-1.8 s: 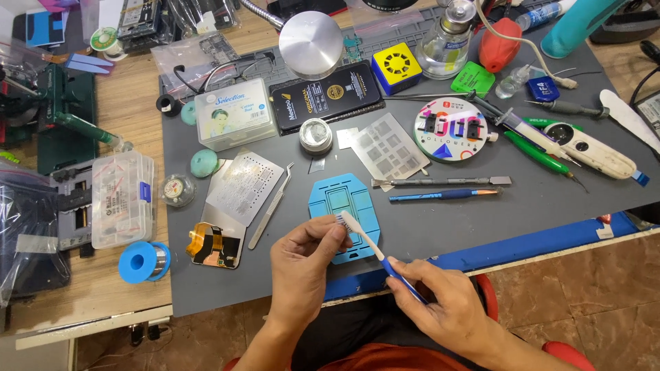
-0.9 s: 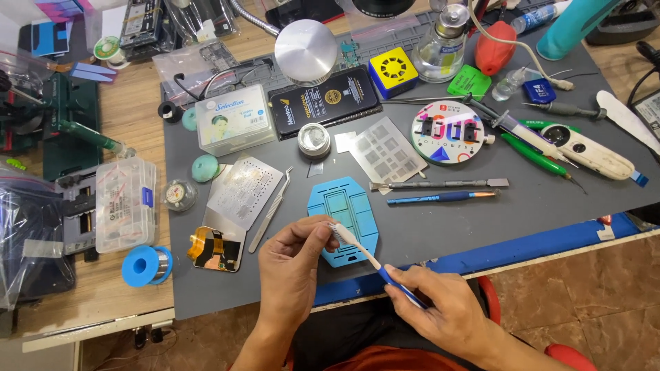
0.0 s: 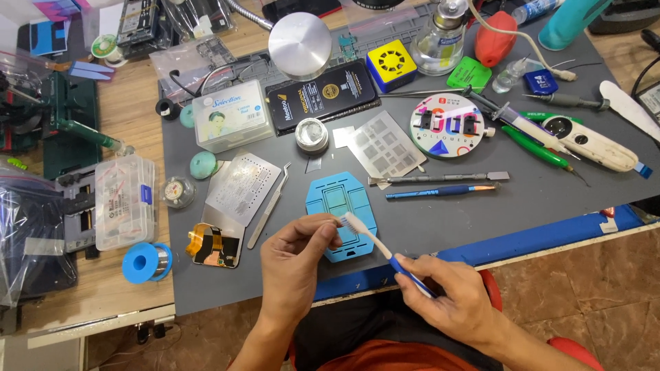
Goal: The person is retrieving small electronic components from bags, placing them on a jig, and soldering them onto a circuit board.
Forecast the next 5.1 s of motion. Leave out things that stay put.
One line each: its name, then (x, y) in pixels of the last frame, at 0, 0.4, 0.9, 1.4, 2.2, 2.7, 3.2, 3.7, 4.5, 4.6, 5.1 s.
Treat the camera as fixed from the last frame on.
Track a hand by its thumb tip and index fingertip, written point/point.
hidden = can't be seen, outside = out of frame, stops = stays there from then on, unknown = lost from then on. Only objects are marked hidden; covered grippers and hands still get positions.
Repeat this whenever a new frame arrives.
blue and white toothbrush: (392, 260) (383, 265) (409, 233) (407, 231) (395, 230) (408, 236) (388, 227) (403, 220) (406, 233) (406, 233) (398, 226)
tiny chip: (341, 220) (332, 221) (329, 212) (336, 213) (336, 214) (336, 214) (336, 214) (336, 214) (336, 214) (336, 214) hidden
left hand: (330, 228)/(335, 228) (326, 227)/(331, 227) (324, 218)/(325, 215) (334, 217)/(333, 212) (317, 228)/(319, 210) (310, 225)/(316, 211) (312, 228)/(317, 215) (312, 230)/(317, 217) (307, 230)/(315, 215) (309, 230)/(316, 215) (317, 229)/(318, 216)
right hand: (395, 282)/(395, 262) (393, 283)/(392, 263) (420, 259)/(417, 235) (424, 250)/(414, 227) (413, 248)/(408, 234) (420, 250)/(417, 238) (411, 233)/(405, 226) (419, 228)/(417, 223) (422, 241)/(420, 235) (423, 238)/(424, 235) (416, 232)/(414, 225)

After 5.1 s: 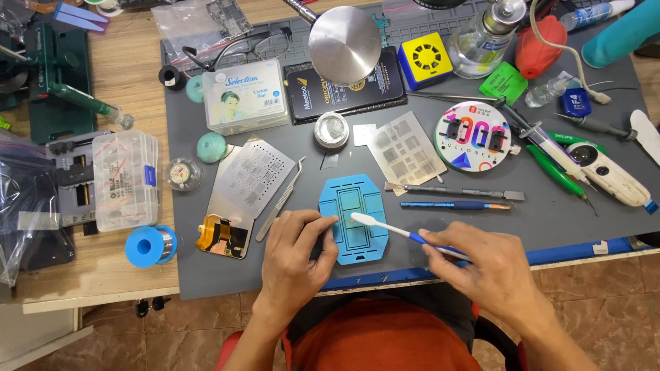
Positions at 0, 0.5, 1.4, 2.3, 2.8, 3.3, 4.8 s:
blue and white toothbrush: (411, 236) (405, 239) (534, 145) (541, 57) (476, 169) (404, 234) (425, 239)
left hand: (330, 231)/(334, 219) (330, 228)/(332, 216) (354, 230)/(354, 218) (349, 231)/(348, 226) (353, 221)/(357, 217) (319, 213)/(325, 191) (343, 217)/(350, 219)
right hand: (429, 245)/(427, 238) (425, 246)/(424, 243) (543, 170)/(548, 154) (547, 80)/(553, 62) (494, 193)/(489, 175) (424, 249)/(413, 233) (440, 255)/(433, 237)

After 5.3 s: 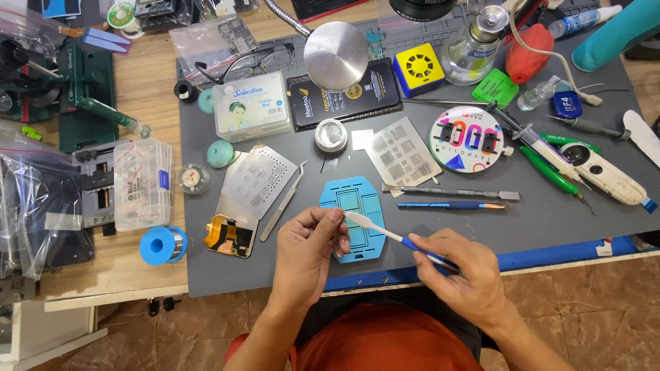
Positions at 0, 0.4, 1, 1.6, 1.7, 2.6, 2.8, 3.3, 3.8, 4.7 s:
blue and white toothbrush: (405, 241) (407, 235) (396, 251) (409, 243) (408, 243) (401, 249) (391, 251) (423, 227) (491, 182) (491, 182)
tiny chip: (344, 214) (342, 214) (340, 220) (334, 214) (332, 212) (342, 220) (339, 217) (324, 212) (367, 223) (354, 213)
white handheld magnifier: (604, 175) (604, 175) (604, 175) (604, 175) (604, 175) (604, 175) (604, 175) (604, 175) (596, 169) (654, 153)
left hand: (336, 212)/(344, 220) (336, 212)/(344, 218) (329, 217)/(328, 218) (323, 211)/(328, 210) (323, 212)/(332, 208) (334, 221)/(330, 215) (336, 225)/(336, 214) (315, 213)/(307, 202) (356, 230)/(362, 224) (349, 223)/(350, 211)
right hand: (416, 255)/(414, 238) (418, 250)/(413, 234) (406, 264)/(401, 248) (418, 260)/(414, 242) (418, 261)/(413, 242) (409, 265)/(404, 246) (402, 267)/(394, 250) (437, 248)/(428, 228) (560, 172)/(569, 151) (658, 162)/(629, 153)

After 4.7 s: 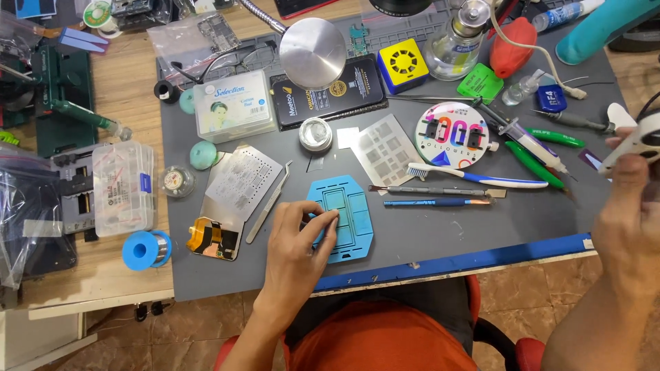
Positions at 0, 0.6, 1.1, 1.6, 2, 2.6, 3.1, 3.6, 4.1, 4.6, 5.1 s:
white handheld magnifier: (637, 144) (388, 222) (367, 230) stops
left hand: (334, 222)/(334, 210) (322, 225)/(318, 202) (324, 230)/(322, 210) stops
right hand: (638, 154)/(611, 145) (382, 240)/(386, 204) (359, 240)/(361, 214) stops

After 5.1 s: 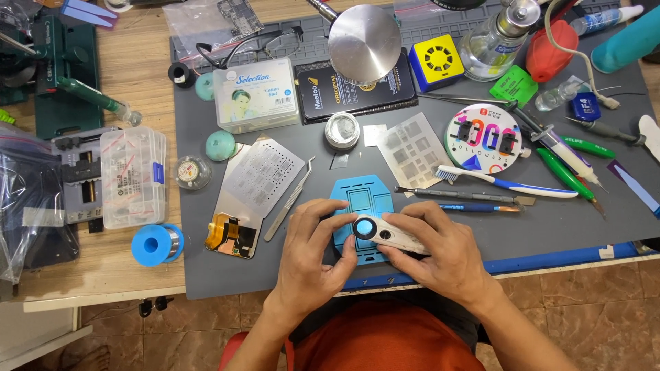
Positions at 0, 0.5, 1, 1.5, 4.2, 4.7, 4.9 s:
white handheld magnifier: (392, 235) (392, 236) (464, 215) (647, 105) (653, 107) stops
left hand: (352, 237)/(353, 216) (352, 237)/(353, 217) (358, 239)/(354, 213) (370, 241)/(357, 211) unknown
right hand: (383, 247)/(388, 216) (382, 248)/(387, 216) (461, 231)/(472, 195) (646, 105)/outside outside outside unknown

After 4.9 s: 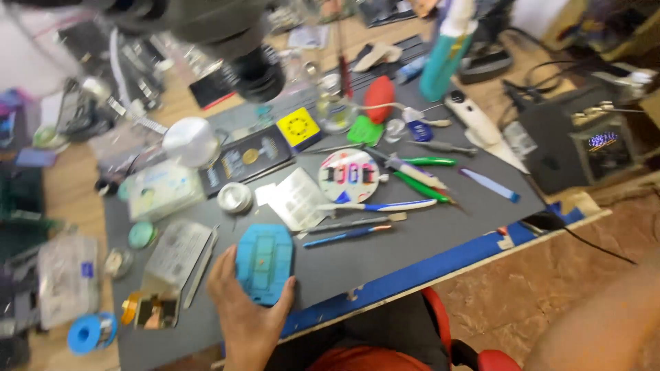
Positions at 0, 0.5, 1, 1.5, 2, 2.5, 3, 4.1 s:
blue octagonal jig: (264, 264) (252, 265) (240, 265) (237, 267) (240, 272) (236, 271) (229, 272) (254, 274)
green and black soldering iron: (594, 168) (372, 258) (337, 264) (340, 265) (331, 278) (322, 281) (322, 280) (444, 183)
left hand: (289, 280)/(231, 250) (283, 292)/(235, 254) (270, 302)/(241, 259) (278, 294)/(230, 255) (272, 307)/(248, 263) (270, 306)/(247, 265) (268, 306)/(241, 260) (203, 281)/(208, 257)

